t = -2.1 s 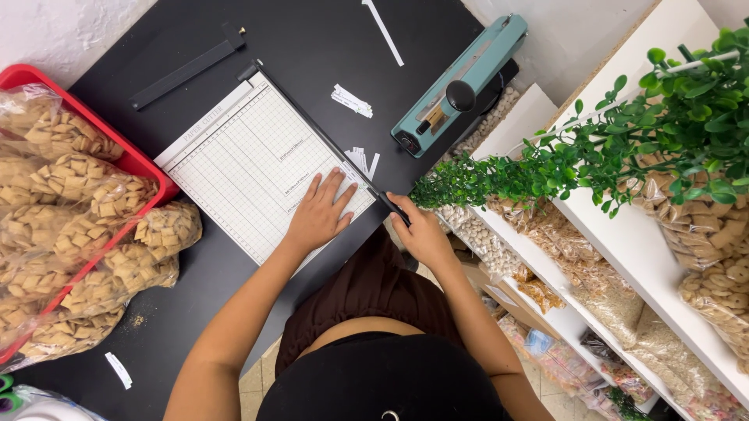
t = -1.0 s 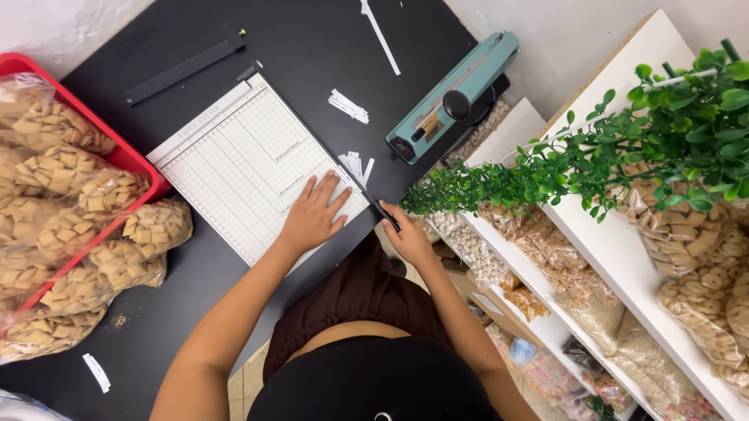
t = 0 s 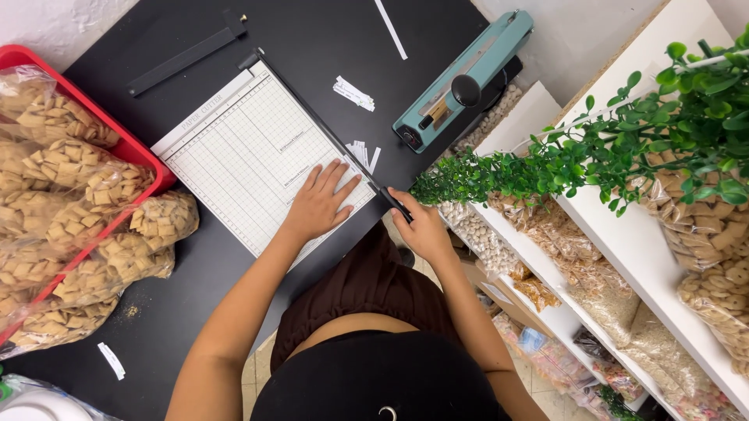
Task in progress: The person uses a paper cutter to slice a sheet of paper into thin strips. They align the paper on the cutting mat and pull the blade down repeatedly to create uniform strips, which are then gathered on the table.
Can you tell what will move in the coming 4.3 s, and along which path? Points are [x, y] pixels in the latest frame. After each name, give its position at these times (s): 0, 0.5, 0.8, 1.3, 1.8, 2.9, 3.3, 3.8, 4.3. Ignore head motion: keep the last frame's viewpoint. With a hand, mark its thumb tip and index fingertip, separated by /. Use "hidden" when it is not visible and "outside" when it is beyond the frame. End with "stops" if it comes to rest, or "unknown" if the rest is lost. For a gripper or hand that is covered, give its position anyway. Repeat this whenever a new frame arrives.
black paper cutter blade arm: [338, 143] [339, 143] [340, 142] [339, 142] [339, 143] [343, 149] [332, 155] [335, 164] [327, 148]
small printed paper sheet: [352, 168] [353, 168] [354, 168] [354, 169] [355, 169] [354, 189] [349, 206] [342, 227] [363, 153]
left hand: [355, 207]/[360, 177] [355, 208]/[360, 177] [356, 207]/[361, 177] [355, 208]/[361, 177] [355, 207]/[360, 177] [355, 221]/[357, 195] [329, 231]/[342, 209] [339, 229]/[339, 224] [365, 162]/[363, 162]
right hand: [396, 214]/[388, 195] [395, 214]/[388, 195] [396, 213]/[389, 196] [396, 213]/[390, 196] [395, 209]/[388, 191] [393, 218]/[393, 193] [376, 237]/[376, 207] [379, 243]/[376, 214] [379, 243]/[377, 215]

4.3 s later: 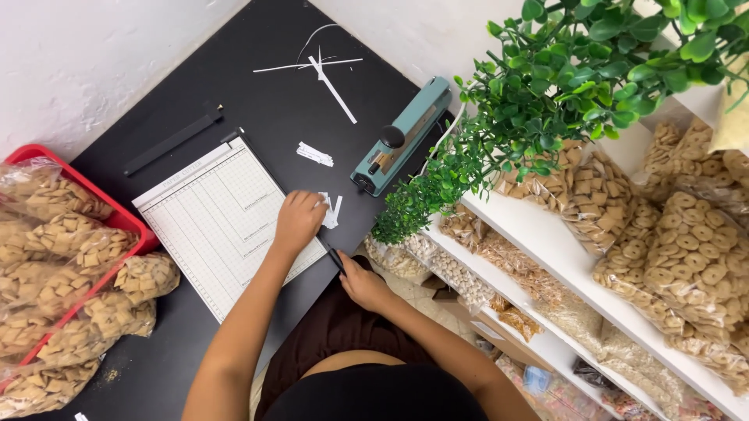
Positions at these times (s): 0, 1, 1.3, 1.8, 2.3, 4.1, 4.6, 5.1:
black paper cutter blade arm: [288, 196] [297, 208] [298, 208] [303, 206] [303, 199] [340, 195] stops
small printed paper sheet: [324, 200] hidden hidden outside hidden hidden hidden hidden
left hand: [327, 207]/[325, 208] [211, 242]/[229, 196] [41, 304]/[23, 278] outside outside unknown
right hand: [343, 275]/[340, 251] [340, 277]/[338, 250] [340, 278]/[340, 251] [346, 282]/[342, 255] [343, 281]/[343, 252] outside/[573, 419] outside outside

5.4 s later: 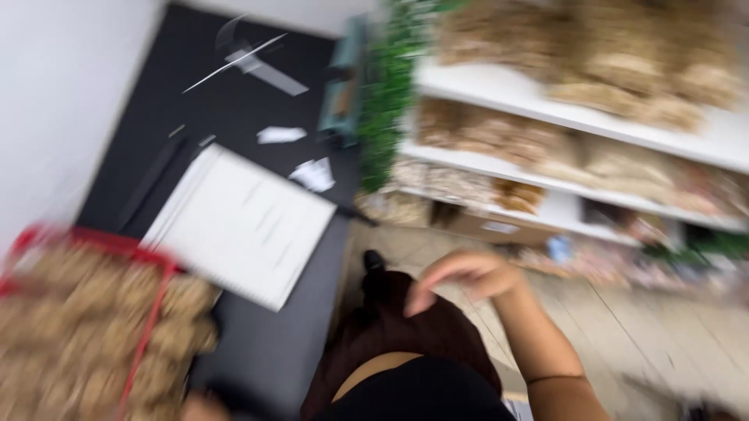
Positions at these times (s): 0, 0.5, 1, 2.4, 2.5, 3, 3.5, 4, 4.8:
small printed paper sheet: hidden [147, 414] outside stops
bunch of short white paper strips: [314, 175] [314, 175] [163, 196] [162, 221] [164, 224] [160, 240] [161, 251] stops
left hand: [218, 359]/[215, 365] [154, 419]/[137, 415] outside outside outside outside outside outside outside
right hand: [470, 299]/[424, 288] [278, 174]/[274, 173] [234, 220]/[216, 211] [233, 239]/[226, 235] [236, 239]/[228, 236] [235, 241]/[223, 237] [232, 240]/[228, 241] [233, 238]/[236, 243] [229, 239]/[229, 238]

